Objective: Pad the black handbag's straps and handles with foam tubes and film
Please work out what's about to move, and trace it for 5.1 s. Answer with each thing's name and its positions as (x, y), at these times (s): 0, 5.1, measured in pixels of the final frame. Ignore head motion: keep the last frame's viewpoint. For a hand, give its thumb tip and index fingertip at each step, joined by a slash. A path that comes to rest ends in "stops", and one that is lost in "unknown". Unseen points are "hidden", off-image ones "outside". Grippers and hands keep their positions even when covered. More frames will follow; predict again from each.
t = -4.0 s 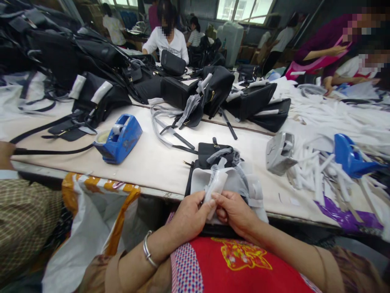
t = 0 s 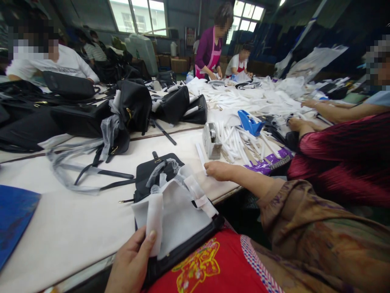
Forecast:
white wrapping strip: (200, 152) (187, 160)
right hand: (212, 175)/(212, 177) (197, 170)/(189, 153)

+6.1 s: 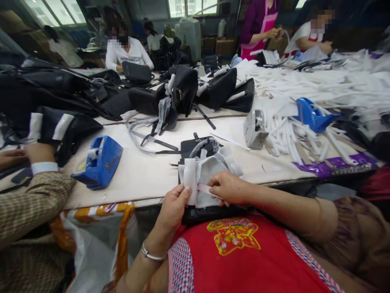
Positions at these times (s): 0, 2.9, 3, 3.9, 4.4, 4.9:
white foam tube: (190, 180) hidden (201, 192) (198, 196) (198, 194) hidden
white wrapping strip: (206, 190) hidden hidden (207, 190) (203, 192) (199, 194)

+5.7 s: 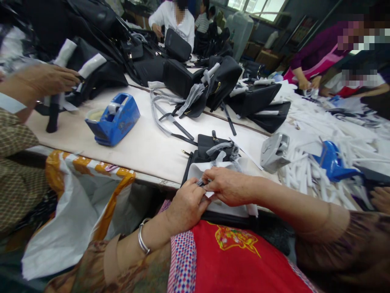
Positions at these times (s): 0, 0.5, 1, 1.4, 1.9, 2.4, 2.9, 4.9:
white foam tube: hidden hidden (211, 180) (209, 179) (204, 191) (202, 196) (203, 196) (214, 188)
left hand: (210, 198)/(210, 197) (210, 198)/(211, 197) (205, 194)/(203, 192) (205, 191)/(203, 193) (208, 197)/(204, 199) (210, 203)/(208, 199) (209, 201)/(204, 204) (211, 197)/(212, 193)
right hand: (209, 199)/(209, 196) (217, 194)/(209, 191) (232, 195)/(225, 193) (224, 204)/(213, 197) (209, 192)/(208, 196) (207, 193)/(206, 198) (207, 194)/(209, 198) (317, 155)/(311, 154)

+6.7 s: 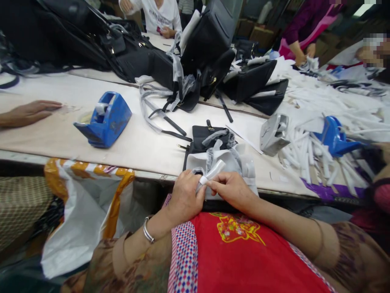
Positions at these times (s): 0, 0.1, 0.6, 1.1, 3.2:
black handbag: (216, 165) (216, 165) (216, 165) (216, 165) (214, 149)
white foam tube: (211, 173) (212, 173) (213, 173) (210, 171) (203, 156)
left hand: (204, 185)/(205, 184) (204, 186)/(204, 184) (203, 186)/(205, 184) (204, 184)/(207, 185) (194, 147)/(199, 138)
right hand: (208, 183)/(213, 193) (207, 184)/(213, 193) (204, 183)/(212, 192) (206, 185)/(203, 184) (244, 150)/(236, 160)

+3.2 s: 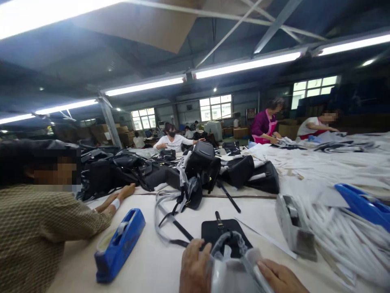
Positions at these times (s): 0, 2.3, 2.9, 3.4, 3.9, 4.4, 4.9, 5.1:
black handbag: (229, 260) hidden outside outside outside outside outside outside
right hand: (258, 262)/(259, 280) (288, 273)/(268, 267) (297, 288)/(279, 263) outside outside/(287, 282) (273, 270)/(269, 267) (262, 263)/(257, 233) (225, 283)/(205, 256)

